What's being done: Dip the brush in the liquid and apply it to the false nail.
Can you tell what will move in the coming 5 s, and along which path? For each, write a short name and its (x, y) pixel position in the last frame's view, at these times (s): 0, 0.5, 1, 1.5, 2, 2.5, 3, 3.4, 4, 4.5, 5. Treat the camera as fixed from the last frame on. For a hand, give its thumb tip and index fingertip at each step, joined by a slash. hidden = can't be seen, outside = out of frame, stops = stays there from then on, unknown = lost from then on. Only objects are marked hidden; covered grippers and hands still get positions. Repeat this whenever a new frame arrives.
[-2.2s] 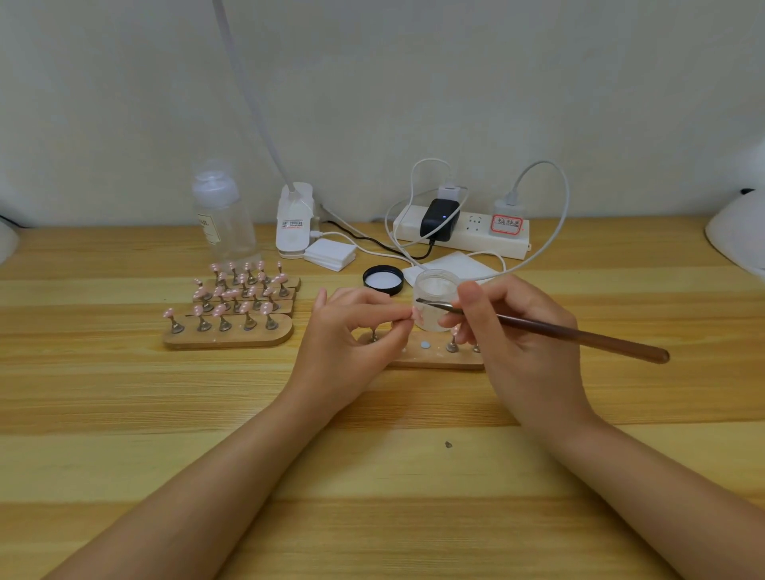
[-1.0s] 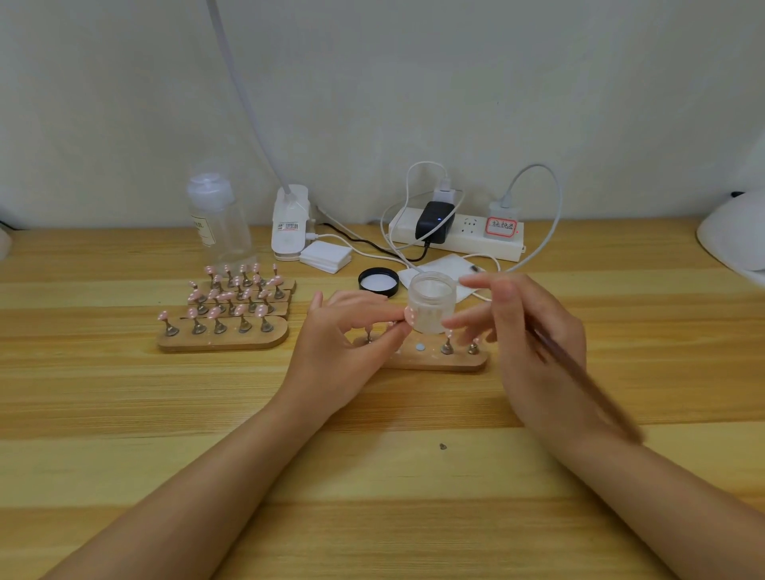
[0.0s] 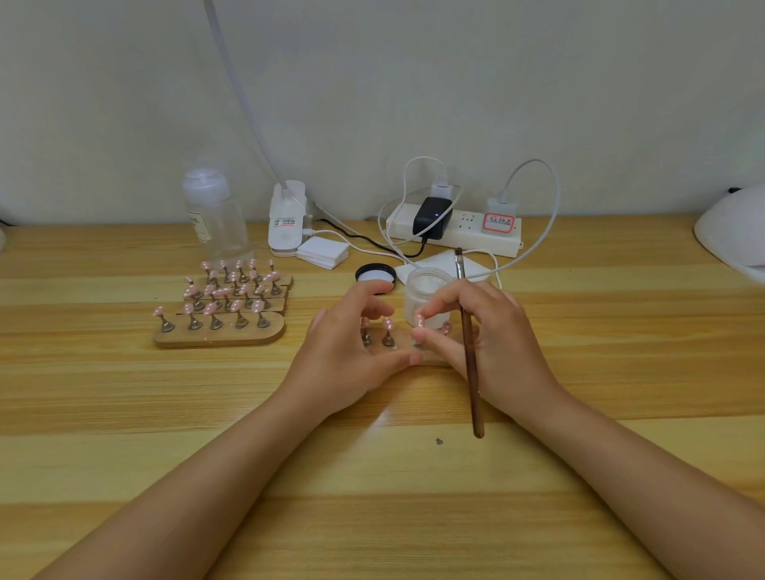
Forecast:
brown-handled nail brush: (469, 343) (480, 343) (491, 349) (485, 352) (527, 230) (459, 234) (518, 228) (557, 235) (532, 335) (533, 339) (527, 334)
pink false nail on metal stand: (446, 331) (446, 331) (445, 336) (427, 325) (408, 309) stops
left hand: (429, 356)/(405, 280) (425, 354)/(402, 285) (426, 351)/(403, 287) (428, 341)/(436, 325) (416, 322)/(420, 302) (411, 321)/(418, 300) (410, 322)/(418, 308) (413, 319)/(420, 300) (410, 321)/(419, 306) (405, 323)/(413, 302) (403, 320)/(413, 299)
right hand: (407, 334)/(421, 317) (414, 345)/(435, 317) (431, 340)/(445, 326) (416, 335)/(434, 314) (469, 197)/(438, 248) (404, 241)/(443, 258) (467, 211)/(499, 238) (507, 190)/(508, 230) (478, 272)/(443, 311) (474, 279)/(437, 324) (471, 276)/(436, 315)

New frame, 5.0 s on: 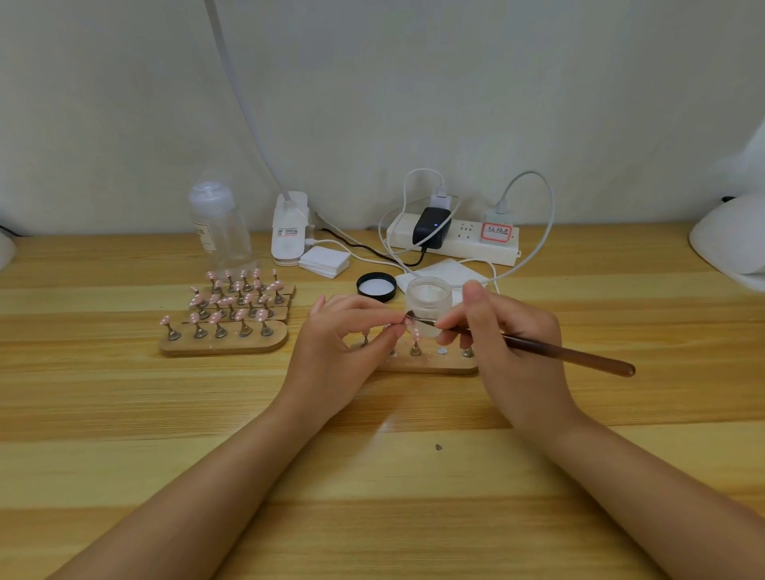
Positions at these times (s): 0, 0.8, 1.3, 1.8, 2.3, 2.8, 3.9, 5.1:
brown-handled nail brush: (521, 342) (503, 372) (517, 380) (514, 370) (516, 370) (510, 364) (516, 357) (535, 367)
right hand: (467, 286)/(434, 324) (438, 317)/(428, 325) (460, 309)/(429, 347) (462, 307)/(427, 344) (462, 305)/(430, 345) (464, 306)/(427, 338) (477, 296)/(433, 330) (488, 302)/(441, 345)

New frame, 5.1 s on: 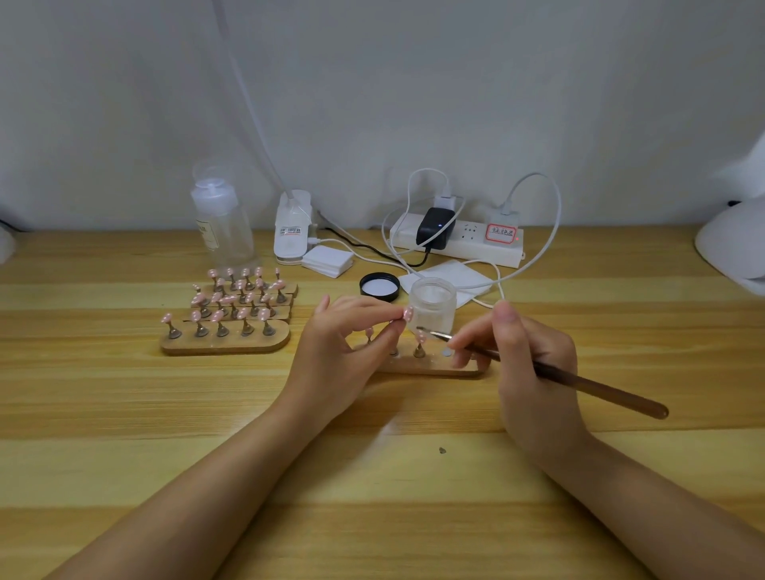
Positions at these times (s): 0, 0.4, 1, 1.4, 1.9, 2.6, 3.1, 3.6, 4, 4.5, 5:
brown-handled nail brush: (543, 371) (531, 370) (537, 368) (521, 363) (519, 363) (523, 366) (522, 367) (528, 367) (549, 373) (527, 370) (529, 373)
left hand: (406, 325)/(418, 308) (405, 326)/(417, 309) (404, 328)/(418, 313) (407, 329)/(418, 315) (408, 331)/(420, 314) (413, 329)/(421, 305) (413, 329)/(421, 308) (414, 329)/(422, 307) (419, 327)/(423, 304) (413, 331)/(412, 323) (410, 328)/(411, 320)
right hand: (496, 304)/(447, 347) (480, 308)/(439, 351) (487, 305)/(445, 351) (473, 302)/(433, 339) (479, 302)/(437, 336) (479, 306)/(436, 342) (484, 304)/(438, 334) (492, 303)/(442, 337) (506, 306)/(450, 351) (490, 306)/(441, 338) (487, 307)/(443, 344)

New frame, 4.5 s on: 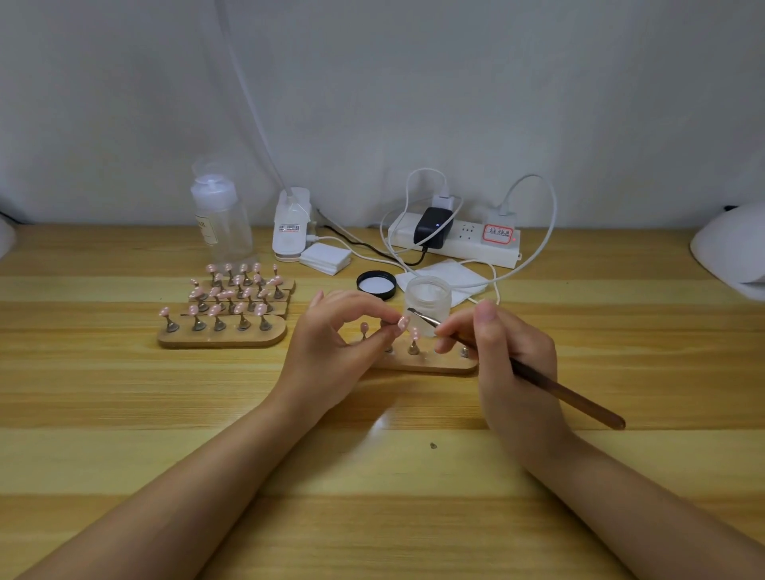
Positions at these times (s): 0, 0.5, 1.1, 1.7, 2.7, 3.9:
brown-handled nail brush: (516, 367) (518, 370) (523, 350) (473, 344) (507, 338) (471, 341)
pink false nail on metal stand: (400, 323) (402, 321) (401, 318) (410, 325) (438, 342) (438, 342)
pink false nail on metal stand: (465, 350) (465, 350) (465, 350) (465, 350) (465, 350) (404, 322)
left hand: (407, 327)/(406, 320) (404, 325)/(405, 317) (411, 327)/(413, 315) (417, 339)/(419, 319) (413, 356)/(398, 292) (408, 332)/(408, 322)
right hand: (482, 304)/(433, 334) (479, 305)/(435, 341) (476, 286)/(453, 281) (402, 339)/(422, 309) (437, 352)/(455, 323) (398, 339)/(407, 298)

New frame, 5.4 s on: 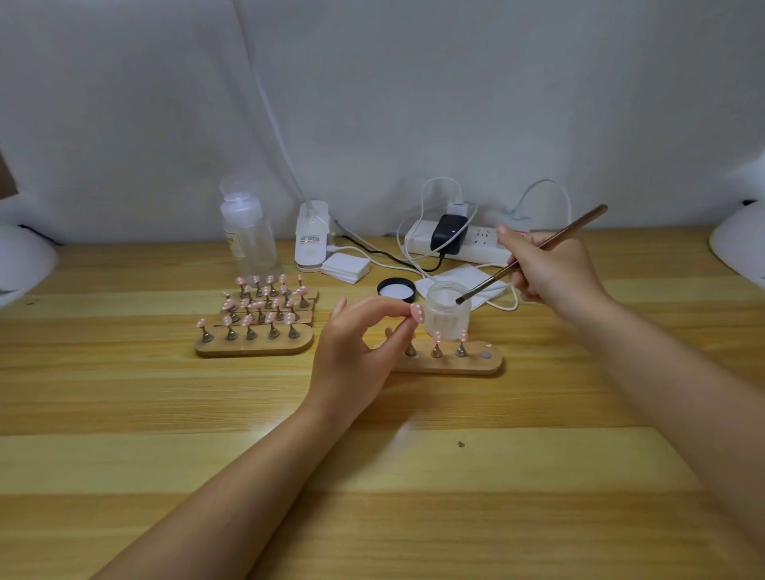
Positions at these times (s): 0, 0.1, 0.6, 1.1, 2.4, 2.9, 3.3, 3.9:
brown-handled nail brush: (532, 254) (537, 254) (541, 265) (566, 265) (523, 355) (546, 357) (523, 353) (522, 349)
right hand: (498, 223)/(503, 259) (505, 221)/(505, 258) (506, 238)/(508, 266) (526, 236)/(528, 264) (484, 295)/(446, 328) (506, 294)/(459, 331) (484, 296)/(443, 326) (489, 293)/(442, 322)

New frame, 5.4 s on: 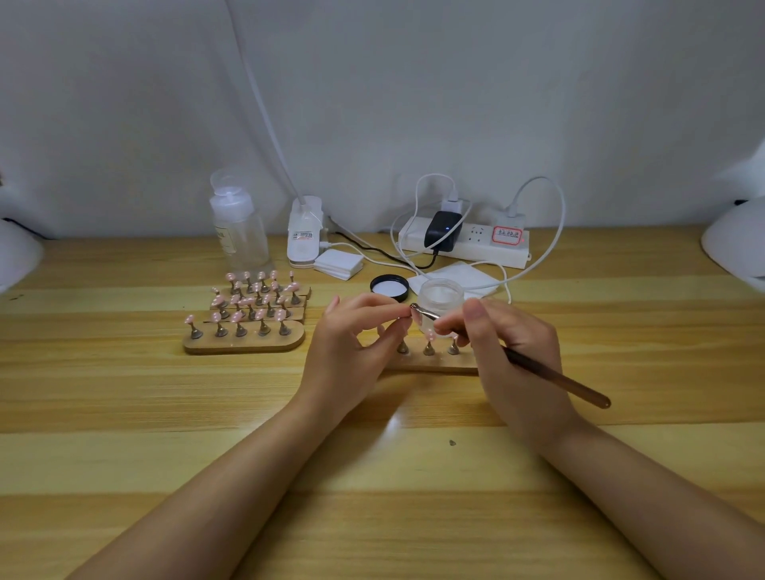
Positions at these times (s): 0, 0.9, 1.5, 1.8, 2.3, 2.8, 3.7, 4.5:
brown-handled nail brush: (510, 355) (512, 353) (524, 355) (511, 354) (540, 361) (529, 358) (514, 364) (512, 361)
right hand: (473, 298)/(435, 322) (471, 294)/(432, 322) (494, 292)/(447, 322) (474, 294)/(432, 323) (507, 293)/(455, 330) (493, 297)/(447, 341) (480, 303)/(438, 335) (479, 299)/(437, 333)

